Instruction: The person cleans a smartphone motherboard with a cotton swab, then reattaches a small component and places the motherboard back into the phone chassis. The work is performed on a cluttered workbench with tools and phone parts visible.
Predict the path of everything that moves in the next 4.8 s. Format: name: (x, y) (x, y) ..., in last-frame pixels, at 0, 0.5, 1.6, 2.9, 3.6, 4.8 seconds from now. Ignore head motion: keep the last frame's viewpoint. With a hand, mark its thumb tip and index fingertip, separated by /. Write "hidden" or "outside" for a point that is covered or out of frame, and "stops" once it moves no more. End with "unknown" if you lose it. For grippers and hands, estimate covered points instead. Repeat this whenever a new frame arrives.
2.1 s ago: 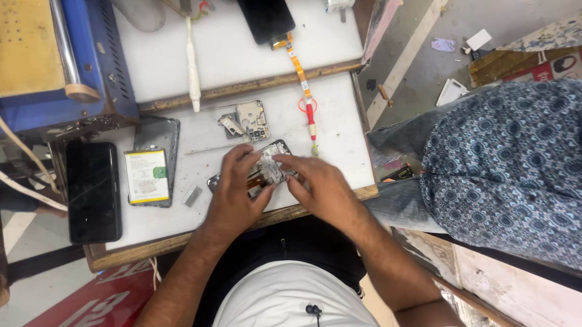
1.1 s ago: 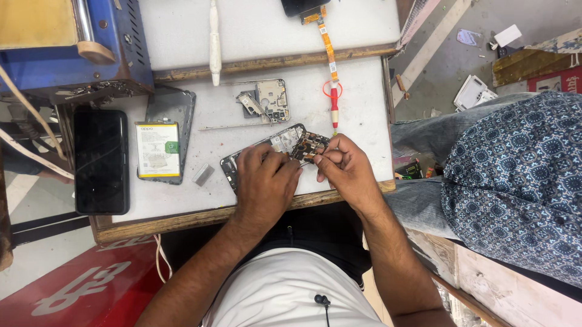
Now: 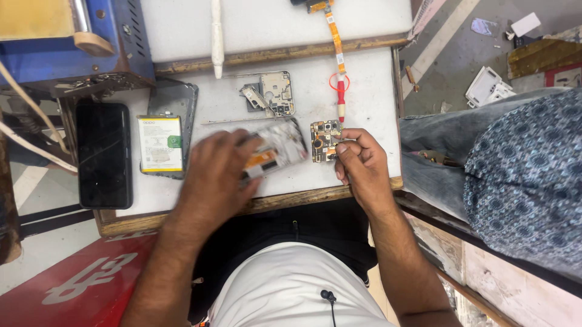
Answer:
smartphone motherboard: (326, 141) (299, 166) (287, 144) (289, 151) (291, 145) (287, 141)
open phone chassis with orange ribbon: (261, 153) (237, 109) stops
left hand: (259, 181)/(257, 135) (276, 176)/(267, 137) (268, 155)/(266, 144) (271, 158)/(268, 148) (292, 170)/(284, 154) (257, 159)/(252, 150)
right hand: (340, 147)/(337, 138) (317, 157)/(306, 151) (302, 151)/(300, 125) (307, 151)/(304, 119) (337, 129)/(295, 108) (299, 142)/(285, 117)

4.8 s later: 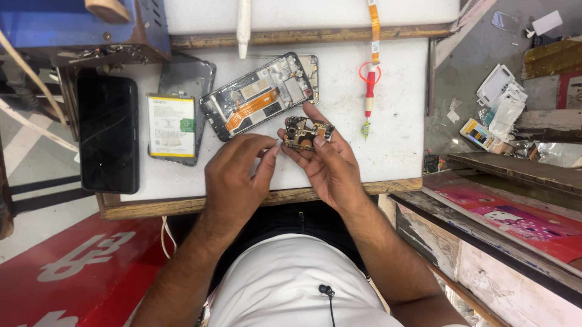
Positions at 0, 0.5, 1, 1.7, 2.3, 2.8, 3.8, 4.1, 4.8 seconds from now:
left hand: (274, 151)/(270, 142) (283, 143)/(279, 131) (279, 138)/(275, 131) (255, 119)/(257, 110) (291, 140)/(297, 124) (289, 140)/(294, 128) (294, 128)/(289, 120) (295, 130)/(289, 121) (299, 135)/(294, 121)
right hand: (321, 137)/(306, 107) (315, 138)/(307, 107) (313, 135)/(306, 104) (322, 132)/(313, 102) (316, 136)/(309, 104) (313, 139)/(303, 108) (306, 146)/(307, 111) (309, 147)/(307, 113) (320, 138)/(314, 103)

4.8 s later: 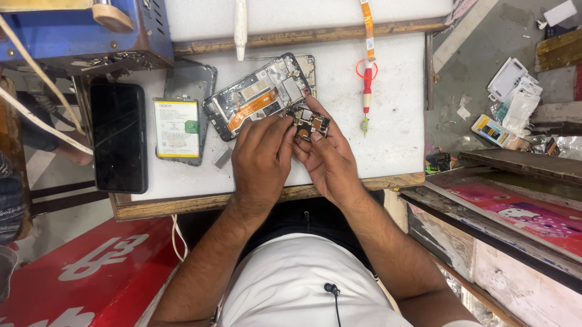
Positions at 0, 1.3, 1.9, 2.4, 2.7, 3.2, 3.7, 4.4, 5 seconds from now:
left hand: (294, 131)/(288, 117) (287, 130)/(280, 112) (295, 136)/(290, 124) (287, 139)/(284, 130) (260, 125)/(258, 121) (288, 130)/(289, 117) (286, 126)/(287, 119) (289, 132)/(293, 114) (284, 139)/(280, 132)
right hand: (314, 133)/(308, 100) (314, 130)/(306, 100) (315, 130)/(305, 104) (313, 132)/(303, 108) (315, 133)/(304, 108) (309, 134)/(300, 109) (306, 136)/(297, 110) (311, 135)/(303, 109) (308, 138)/(307, 111)

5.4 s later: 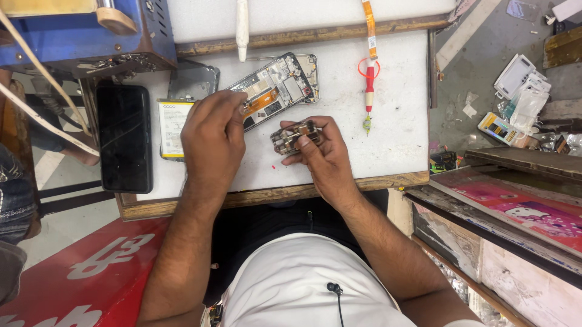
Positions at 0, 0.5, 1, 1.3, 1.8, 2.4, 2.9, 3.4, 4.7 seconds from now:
smartphone motherboard: (295, 137) (297, 137) (302, 140) (301, 136) (293, 135) (296, 141) (330, 146) (330, 142) (326, 141)
white toothbrush: (242, 21) (242, 21) (242, 21) (242, 21) (242, 21) (242, 21) (242, 21) (242, 21) (280, 88)
left hand: (241, 108)/(242, 96) (291, 142)/(292, 118) (299, 139)/(294, 124) (296, 148)/(292, 133) (247, 112)/(246, 97) (303, 167)/(290, 130) (288, 143)/(278, 130) (255, 54)/(239, 32) (254, 116)/(253, 85)
right hand: (304, 137)/(302, 125) (291, 147)/(297, 110) (295, 145)/(296, 110) (296, 144)/(295, 118) (307, 135)/(306, 118) (307, 140)/(294, 117) (361, 115)/(319, 115) (341, 123)/(328, 113) (340, 118)/(326, 110)

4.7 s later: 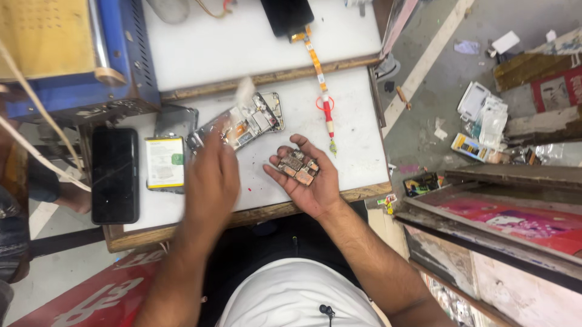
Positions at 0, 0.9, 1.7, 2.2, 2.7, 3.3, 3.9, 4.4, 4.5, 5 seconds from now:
smartphone motherboard: (298, 166) (315, 169) (320, 158) (319, 163) (311, 162) (314, 168) (318, 166) (321, 164) (320, 164) (336, 149)
white toothbrush: (235, 116) (289, 187) (297, 207) (283, 190) (288, 197) (281, 189) (295, 206) (282, 192) (295, 209) (302, 208)
left hand: (229, 148)/(226, 122) (297, 206)/(294, 169) (304, 219)/(311, 183) (293, 207)/(297, 201) (295, 214)/(301, 178) (290, 209)/(295, 174) (294, 219)/(303, 196) (289, 211)/(295, 203) (295, 220)/(310, 193) (308, 213)/(312, 201)
right hand: (308, 145)/(295, 139) (342, 148)/(328, 131) (346, 139)/(328, 126) (346, 138)/(323, 131) (348, 137)/(318, 138) (357, 139)/(319, 144) (357, 139)/(323, 142) (359, 134)/(326, 138) (362, 136)/(327, 139) (391, 133)/(347, 121)

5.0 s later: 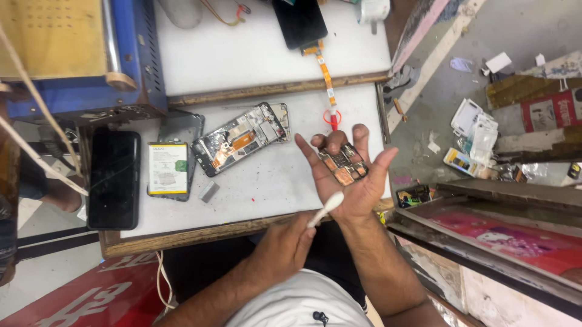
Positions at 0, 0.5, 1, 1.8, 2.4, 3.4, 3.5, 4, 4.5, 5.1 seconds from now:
smartphone motherboard: (344, 163) (342, 165) (302, 156) (335, 138) (324, 166) (326, 171) (331, 169) (332, 165) (323, 169) (323, 161)
white toothbrush: (312, 223) (285, 191) (279, 147) (296, 212) (291, 200) (306, 197) (308, 206) (301, 204) (285, 190) (186, 109)
left hand: (312, 226)/(317, 213) (285, 193)/(289, 192) (283, 167)/(271, 139) (307, 214)/(308, 218) (282, 208)/(285, 199) (308, 202)/(303, 197) (312, 202)/(305, 192) (307, 204)/(298, 200) (286, 199)/(280, 190) (190, 119)/(183, 104)
right hand: (400, 151)/(357, 136) (394, 148)/(355, 134) (320, 150)/(297, 135) (347, 140)/(329, 113) (351, 157)/(316, 147) (356, 171)/(324, 144) (357, 171)/(326, 144) (364, 158)/(325, 142) (352, 153)/(311, 151) (353, 145)/(318, 141)

